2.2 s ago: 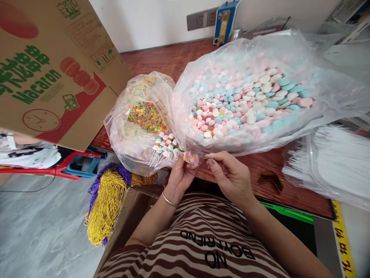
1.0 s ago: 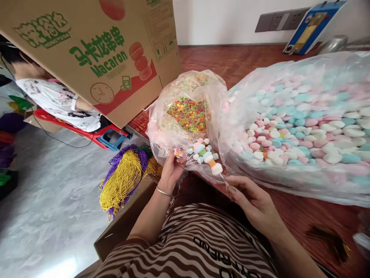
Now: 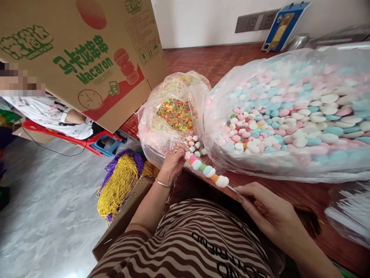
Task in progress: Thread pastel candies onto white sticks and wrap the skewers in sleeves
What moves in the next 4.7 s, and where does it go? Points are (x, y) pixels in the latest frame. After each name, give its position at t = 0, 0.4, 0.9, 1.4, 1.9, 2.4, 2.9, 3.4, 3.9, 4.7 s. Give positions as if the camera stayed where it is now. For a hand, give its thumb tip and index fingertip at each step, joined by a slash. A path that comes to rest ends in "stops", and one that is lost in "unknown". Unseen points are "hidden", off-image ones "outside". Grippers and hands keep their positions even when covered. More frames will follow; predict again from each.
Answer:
pastel candy skewer: (206, 170) (211, 169) (214, 164) (213, 167) (215, 166) (221, 166) (217, 166) (219, 161) (219, 165) (224, 155)
clear printed candy sleeve: (179, 150) (189, 152) (196, 150) (198, 153) (205, 155) (214, 157) (211, 159) (217, 156) (216, 158) (223, 151)
left hand: (184, 149)/(183, 154) (194, 152)/(191, 152) (202, 146)/(201, 148) (203, 137)/(205, 137) (215, 139)/(217, 142) (222, 145)/(226, 144) (215, 136)/(218, 140) (215, 137)/(225, 143) (212, 135)/(219, 139) (226, 141)/(233, 148)
right hand: (240, 197)/(233, 193) (243, 193)/(239, 201) (240, 193)/(235, 191) (233, 192)/(225, 193) (229, 192)/(225, 194) (225, 183)/(222, 186) (227, 180)/(223, 186) (226, 181)/(222, 180) (231, 180)/(226, 189) (231, 176)/(228, 185)

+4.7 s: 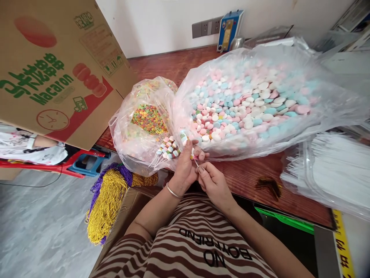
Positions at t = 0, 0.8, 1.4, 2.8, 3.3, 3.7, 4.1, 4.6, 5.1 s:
pastel candy skewer: (190, 149) (202, 145) (200, 145) (195, 150) (196, 144) (195, 147) (200, 148) (201, 152) (185, 141)
clear printed candy sleeve: (188, 146) (201, 143) (200, 143) (194, 149) (196, 143) (195, 146) (199, 147) (201, 151) (184, 140)
left hand: (189, 137)/(197, 142) (206, 157)/(198, 150) (203, 156)/(202, 159) (210, 160)/(215, 161) (206, 156)/(213, 155) (204, 159)/(208, 157) (209, 162)/(212, 159) (207, 166)/(209, 163) (201, 156)/(197, 155)
right hand: (199, 166)/(199, 175) (206, 166)/(203, 171) (205, 166)/(202, 168) (210, 167)/(209, 162) (207, 171)/(202, 156) (206, 170)/(200, 167) (207, 163)/(205, 167) (205, 166)/(203, 174) (244, 179)/(240, 187)

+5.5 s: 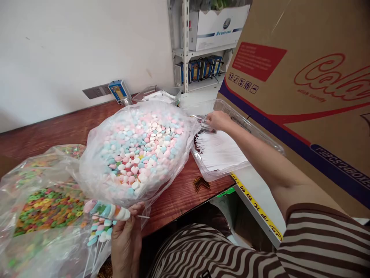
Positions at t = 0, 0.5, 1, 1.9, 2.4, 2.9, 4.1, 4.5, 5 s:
pastel candy skewer: (111, 211) (111, 211) (111, 217) (120, 211) (127, 205) (132, 207) (158, 197) (170, 192) (166, 191)
clear printed candy sleeve: (109, 210) (109, 211) (109, 216) (117, 209) (125, 205) (130, 206) (157, 195) (171, 190) (166, 188)
gold twist tie: hidden hidden hidden hidden hidden hidden (177, 209) (159, 206) (160, 209)
left hand: (134, 214)/(133, 212) (134, 215)/(133, 214) (135, 221)/(134, 218) (140, 218)/(139, 216) (146, 213)/(145, 210) (150, 216)/(149, 214) (164, 212)/(167, 213) (161, 211)/(165, 211) (159, 209)/(161, 207)
right hand: (206, 121)/(206, 123) (203, 194)/(204, 200) (194, 184)/(193, 176) (190, 193)/(187, 191) (226, 191)/(223, 191) (207, 189)/(207, 192) (179, 208)/(181, 214) (164, 212)/(167, 219) (164, 210)/(165, 214)

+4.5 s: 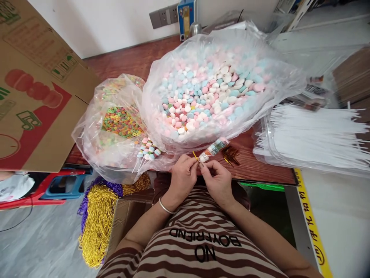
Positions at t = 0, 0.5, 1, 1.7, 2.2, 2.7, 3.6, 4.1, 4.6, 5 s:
pastel candy skewer: (212, 151) (209, 147) (207, 146) (204, 144) (217, 164) (181, 195) (161, 190) hidden hidden hidden
clear printed candy sleeve: (214, 149) (211, 145) (208, 144) (206, 142) (216, 167) (181, 197) (163, 192) hidden hidden hidden
gold twist tie: (196, 157) (197, 159) (199, 162) (194, 159) (229, 151) (200, 164) (157, 182) hidden hidden hidden
left hand: (196, 162)/(201, 164) (197, 159)/(198, 158) (200, 158)/(200, 161) (194, 158)/(197, 157) (179, 164)/(184, 169) (134, 164)/(191, 169) (168, 187)/(165, 165) (149, 201)/(147, 205) (175, 183)/(175, 176) (171, 183)/(171, 176)
right hand: (200, 164)/(200, 171) (201, 162)/(200, 165) (200, 160)/(200, 164) (198, 159)/(198, 159) (222, 149)/(222, 152) (191, 178)/(190, 185) (162, 183)/(157, 187) (196, 175)/(193, 177) (302, 78)/(304, 78) (284, 80)/(284, 85)

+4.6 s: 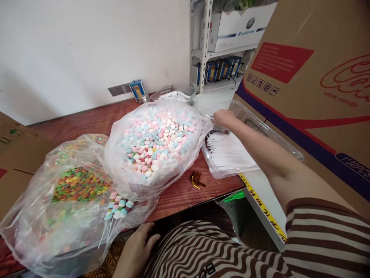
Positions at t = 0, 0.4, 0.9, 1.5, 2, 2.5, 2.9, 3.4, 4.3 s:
clear printed candy sleeve: hidden hidden (212, 113) (148, 205) (149, 209) (148, 210) (148, 210) (148, 207) (153, 207)
left hand: (155, 234)/(155, 225) (152, 237)/(152, 226) (188, 232)/(191, 212) (153, 202)/(154, 199) (151, 202)/(152, 203) (148, 202)/(145, 200) (152, 203)/(149, 201) (145, 202)/(148, 206) (152, 202)/(152, 204)
right hand: (213, 121)/(215, 120) (206, 122)/(208, 125) (203, 118)/(208, 119) (160, 204)/(165, 204) (158, 200)/(168, 209) (158, 201)/(164, 204) (157, 197)/(162, 200) (158, 204)/(160, 203) (164, 201)/(162, 205)

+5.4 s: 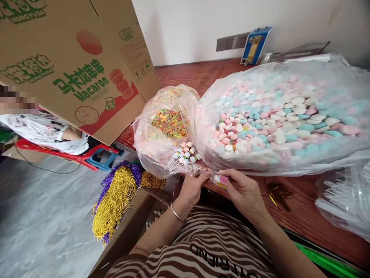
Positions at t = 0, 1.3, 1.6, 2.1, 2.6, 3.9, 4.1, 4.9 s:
clear printed candy sleeve: (208, 175) (164, 168) (156, 169) (152, 166) (169, 164) (184, 163) (185, 163) (188, 158)
pastel candy skewer: hidden hidden hidden (178, 146) (191, 164) (201, 172) stops
left hand: (211, 172)/(208, 167) (165, 163)/(164, 169) (157, 164)/(155, 171) (152, 161)/(152, 169) (168, 158)/(168, 163) (183, 155)/(183, 158) (184, 156)/(183, 157) (187, 148)/(189, 155)
right hand: (222, 178)/(217, 175) (178, 157)/(175, 157) (180, 160)/(180, 163) (179, 153)/(177, 154) (218, 166)/(217, 166) (225, 186)/(220, 183) (224, 190)/(221, 197) (219, 190)/(216, 192)

